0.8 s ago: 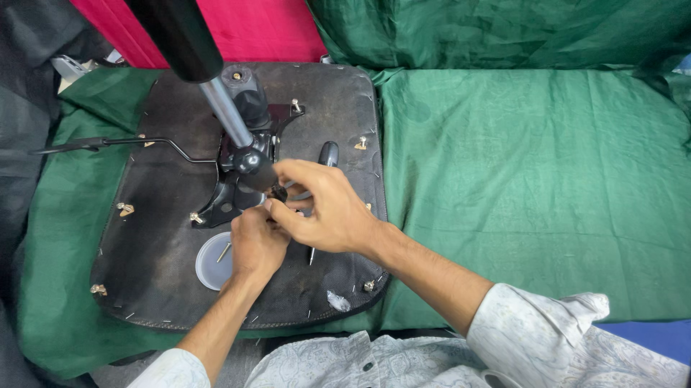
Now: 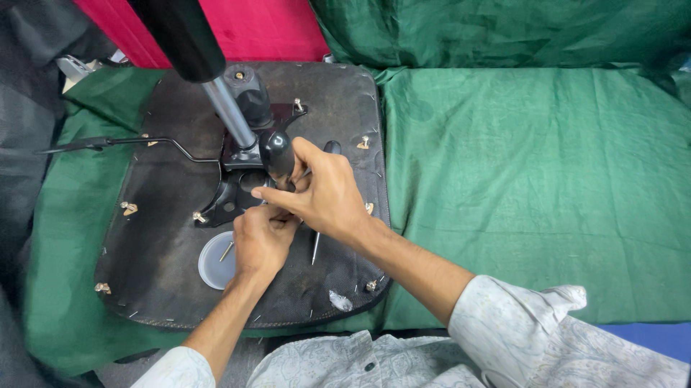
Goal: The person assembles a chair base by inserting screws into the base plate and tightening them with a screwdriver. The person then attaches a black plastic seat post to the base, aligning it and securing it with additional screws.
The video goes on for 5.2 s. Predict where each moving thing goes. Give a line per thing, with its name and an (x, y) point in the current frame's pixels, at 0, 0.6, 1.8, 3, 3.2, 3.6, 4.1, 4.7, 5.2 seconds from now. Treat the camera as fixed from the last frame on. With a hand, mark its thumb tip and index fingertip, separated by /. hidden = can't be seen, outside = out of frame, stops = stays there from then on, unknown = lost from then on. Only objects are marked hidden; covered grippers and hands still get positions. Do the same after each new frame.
black-handled screwdriver: (281, 164) (252, 160) (280, 146) (253, 175) (248, 187) (255, 180) (266, 166) (284, 171) (271, 161)
left hand: (296, 215)/(292, 208) (287, 214)/(290, 207) (293, 213)/(289, 208) (293, 215)/(280, 216) (291, 218)/(281, 213) (294, 207)/(284, 198) (293, 214)/(288, 214) stops
right hand: (259, 193)/(299, 178) (268, 197)/(266, 164) (265, 183)/(279, 162) (251, 203)/(281, 182) (251, 212)/(287, 191) (253, 209)/(274, 177) (271, 201)/(281, 183) (263, 201)/(295, 181) (275, 196)/(276, 186)

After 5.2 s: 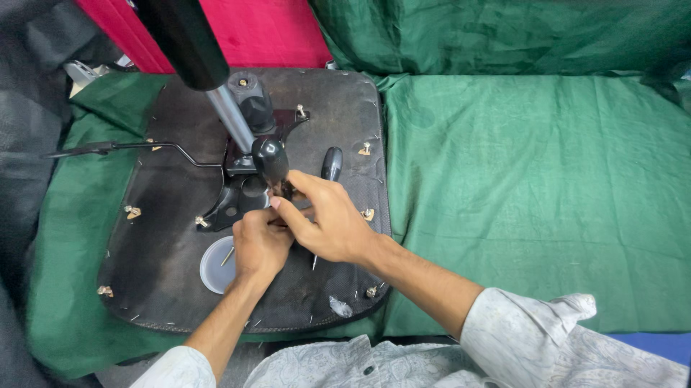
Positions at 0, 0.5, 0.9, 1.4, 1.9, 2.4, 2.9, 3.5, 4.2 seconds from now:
black-handled screwdriver: (273, 167) (267, 164) (257, 175) (268, 183) (257, 187) (274, 172) (275, 182) (256, 173) (264, 177)
right hand: (276, 202)/(278, 192) (271, 203)/(274, 186) (267, 209)/(277, 190) (260, 208)/(300, 194) (260, 210)/(260, 194) (249, 206)/(279, 189) (278, 210)/(280, 198) (259, 207)/(276, 189) (262, 209)/(275, 188)

